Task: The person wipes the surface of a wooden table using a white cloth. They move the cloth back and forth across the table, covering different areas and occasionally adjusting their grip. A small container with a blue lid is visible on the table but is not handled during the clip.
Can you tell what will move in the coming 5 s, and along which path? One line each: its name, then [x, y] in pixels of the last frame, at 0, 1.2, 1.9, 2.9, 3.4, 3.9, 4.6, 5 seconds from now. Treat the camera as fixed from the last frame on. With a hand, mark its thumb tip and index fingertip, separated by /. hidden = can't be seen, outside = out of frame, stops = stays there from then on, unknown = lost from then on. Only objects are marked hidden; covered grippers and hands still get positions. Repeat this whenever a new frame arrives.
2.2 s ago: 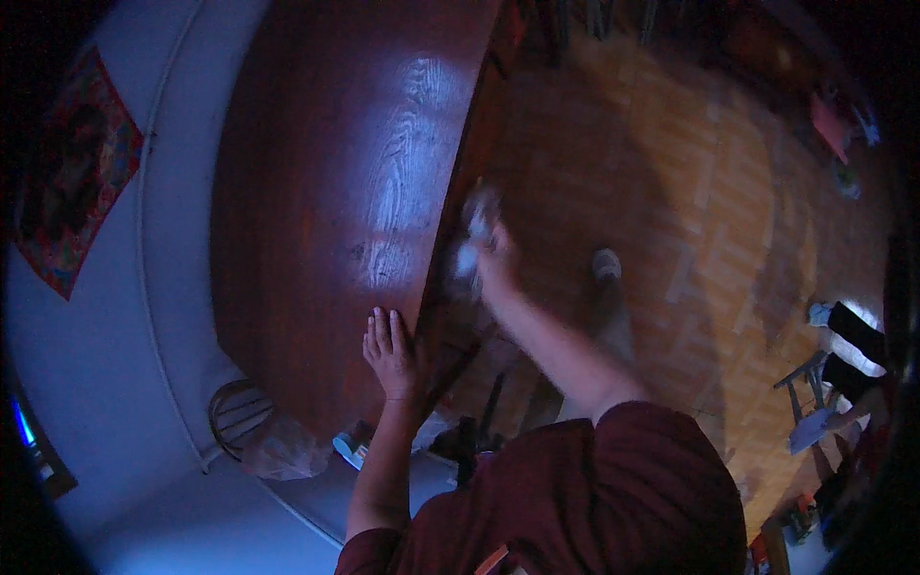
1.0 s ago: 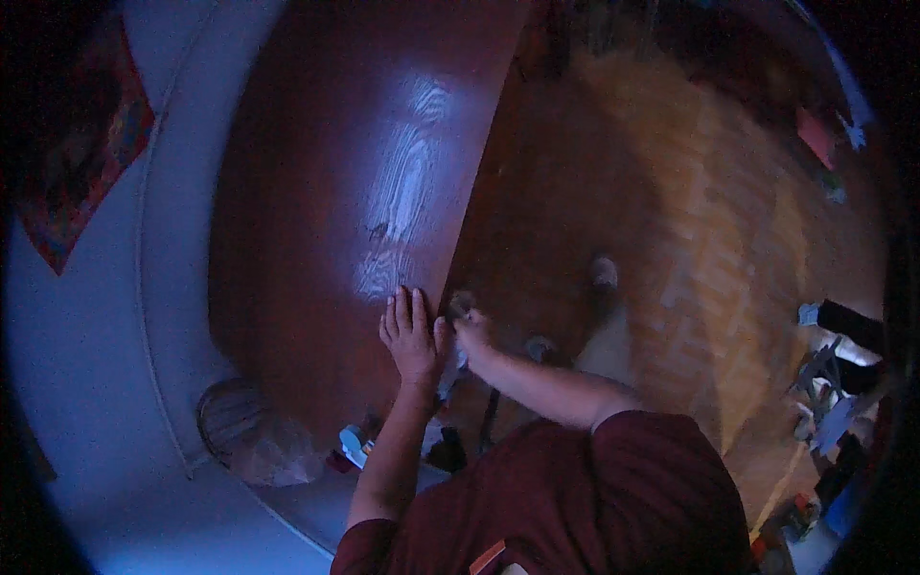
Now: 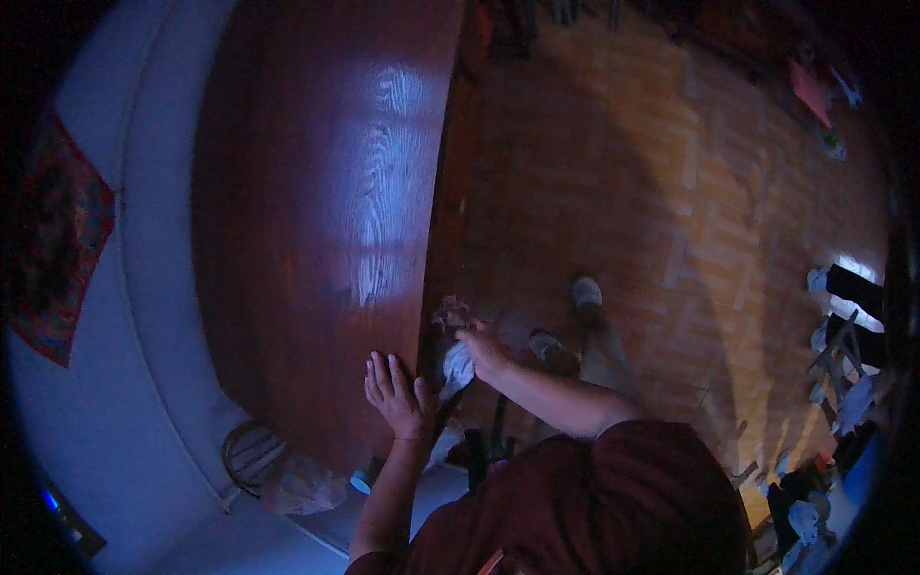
white cloth: [454, 349] [449, 372] [450, 317] [461, 312] [446, 393] [460, 358] [483, 328] [463, 362]
left hand: [419, 379]/[392, 357] [425, 368]/[400, 341] [425, 348]/[403, 322] [443, 455]/[427, 440] [434, 463]/[420, 448] [440, 494]/[438, 481] [415, 475]/[411, 465] [415, 481]/[412, 471]
right hand: [457, 320]/[452, 302] [445, 340]/[444, 320] [443, 303]/[445, 278] [447, 293]/[455, 258] [434, 393]/[437, 385] [455, 342]/[453, 330] [476, 316]/[474, 303] [465, 317]/[457, 319]

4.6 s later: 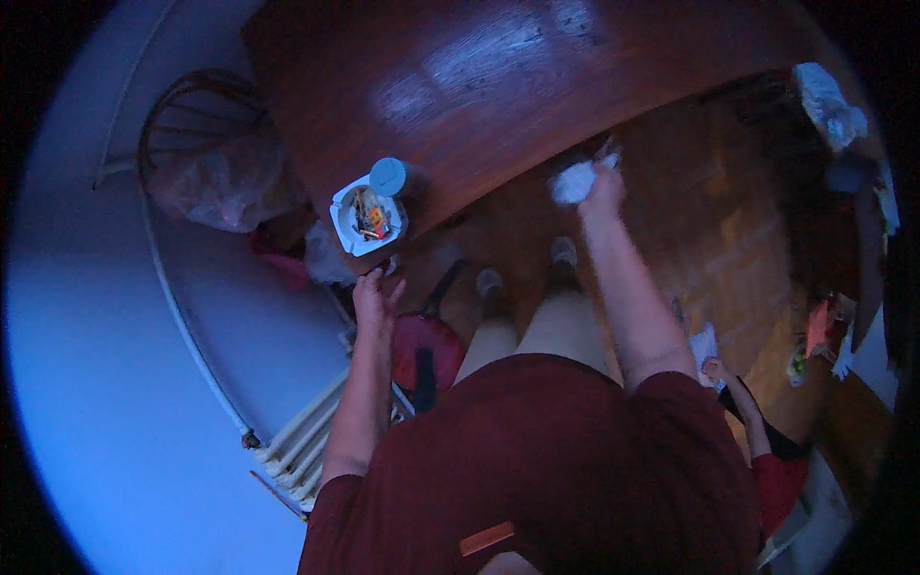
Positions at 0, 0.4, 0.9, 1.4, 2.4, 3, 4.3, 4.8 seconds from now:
white cloth: [579, 177] [524, 193] [419, 253] [622, 132] [513, 187] [509, 164] [683, 90] [717, 72]
left hand: [377, 269]/[375, 258] [373, 276]/[373, 265] [371, 275]/[372, 265] [372, 271]/[372, 261] [363, 271]/[352, 257] [365, 301]/[353, 293] [480, 232]/[465, 206] [574, 147]/[547, 91]
right hand: [588, 163]/[589, 156] [568, 159]/[554, 157] [452, 221]/[444, 221] [602, 144]/[611, 118] [529, 187]/[511, 165] [518, 189]/[498, 173] [660, 101]/[654, 91] [716, 69]/[710, 60]

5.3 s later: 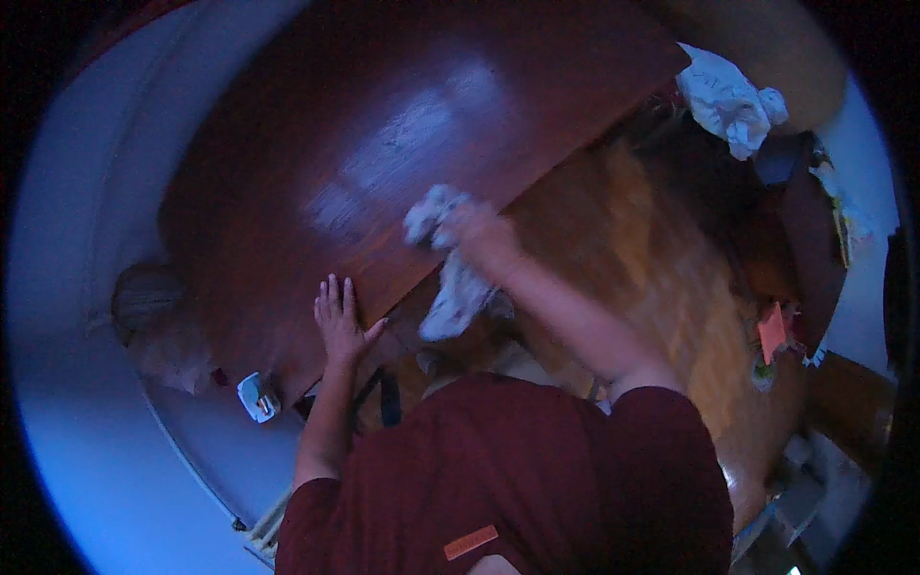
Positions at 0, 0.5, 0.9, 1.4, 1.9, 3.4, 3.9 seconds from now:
white cloth: [450, 252] [409, 268] [541, 134] [446, 228] [483, 216] [540, 161] [518, 175]
right hand: [457, 234]/[451, 226] [408, 285]/[402, 283] [534, 158]/[537, 155] [449, 243]/[445, 233] [475, 238]/[469, 232] [550, 161]/[546, 153] [522, 198]/[516, 191]

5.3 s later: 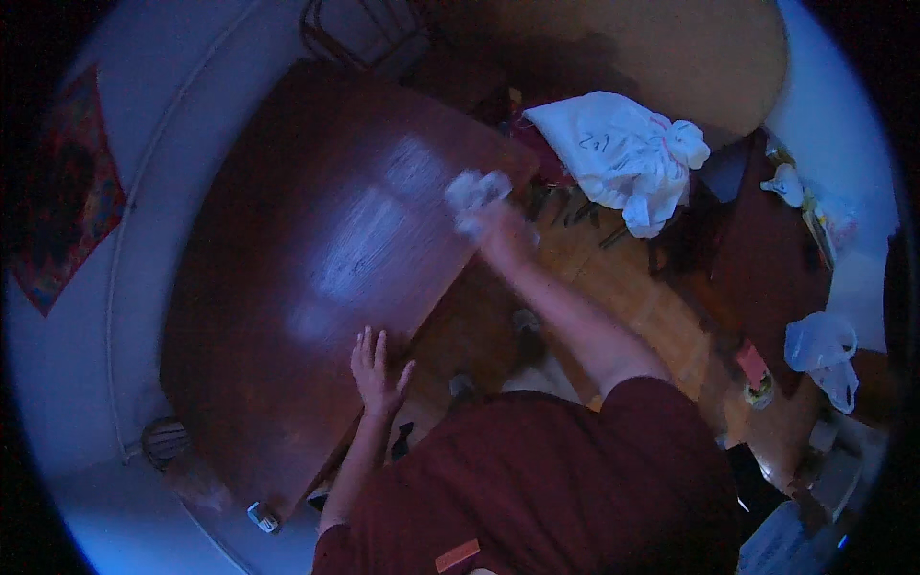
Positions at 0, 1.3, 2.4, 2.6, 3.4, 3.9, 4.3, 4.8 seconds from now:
white cloth: [479, 200] [424, 288] [476, 195] [439, 263] [463, 225] [501, 198] [529, 173] [507, 150]
right hand: [484, 230]/[474, 218] [445, 285]/[442, 282] [471, 234]/[466, 216] [444, 301]/[437, 291] [474, 243]/[466, 232] [500, 230]/[490, 219] [529, 157]/[526, 152] [502, 144]/[504, 134]

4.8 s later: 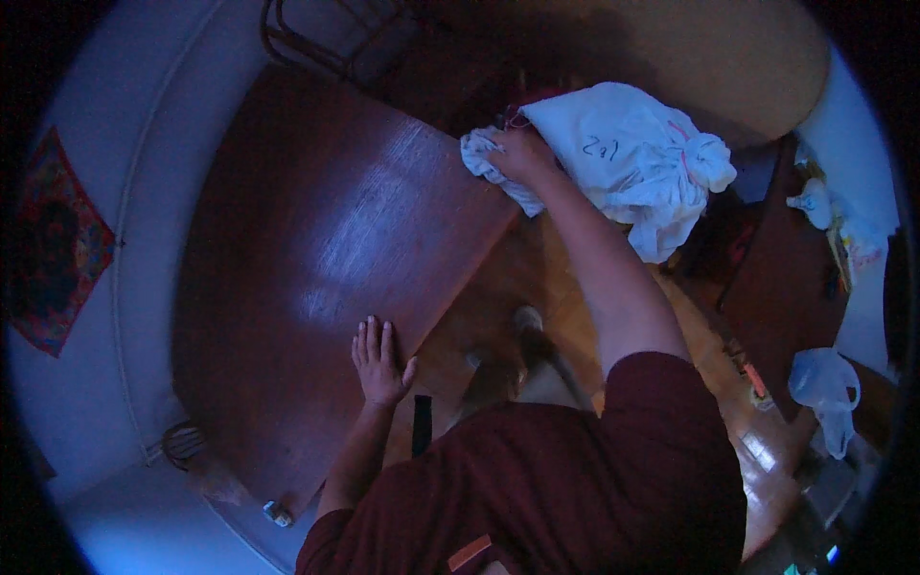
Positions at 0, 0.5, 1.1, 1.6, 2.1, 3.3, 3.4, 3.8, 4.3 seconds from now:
white cloth: [493, 162] [559, 240] [365, 277] [389, 285] [409, 223] [339, 379] [345, 316] [326, 339] [278, 442]
left hand: [412, 358]/[386, 324] [426, 349]/[400, 315] [423, 359]/[396, 330] [424, 418]/[407, 416] [520, 479]/[516, 477] [491, 495]/[499, 492] [483, 500]/[489, 496] [519, 484]/[522, 482] [456, 510]/[459, 507]
right hand: [487, 157]/[490, 142] [561, 212]/[565, 198] [402, 288]/[385, 289] [411, 316]/[399, 321] [456, 238]/[434, 241] [362, 358]/[345, 357] [380, 304]/[361, 303] [342, 349]/[330, 353] [300, 458]/[298, 460]

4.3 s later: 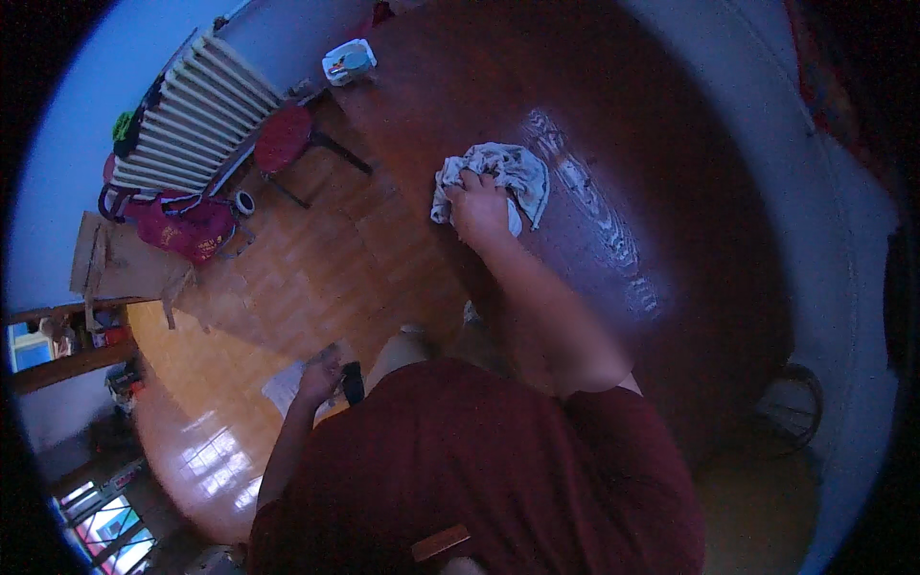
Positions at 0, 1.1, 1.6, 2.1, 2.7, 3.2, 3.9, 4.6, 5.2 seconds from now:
white cloth: [493, 183] [565, 309] [521, 235] [511, 184] [464, 178] [512, 267] [499, 256] [463, 202] [449, 140]
left hand: [337, 368]/[334, 360] [335, 338]/[334, 333] [336, 314]/[335, 312] [318, 340]/[319, 338] [328, 333]/[327, 334] [325, 340]/[326, 334] [305, 335]/[307, 335] [301, 287]/[303, 286] [313, 216]/[314, 215]
right hand: [459, 209]/[454, 198] [552, 355]/[552, 331] [524, 288]/[521, 267] [491, 211]/[484, 191] [448, 206]/[440, 189] [509, 300]/[501, 285] [496, 294]/[492, 277] [473, 247]/[466, 230] [473, 179]/[467, 163]

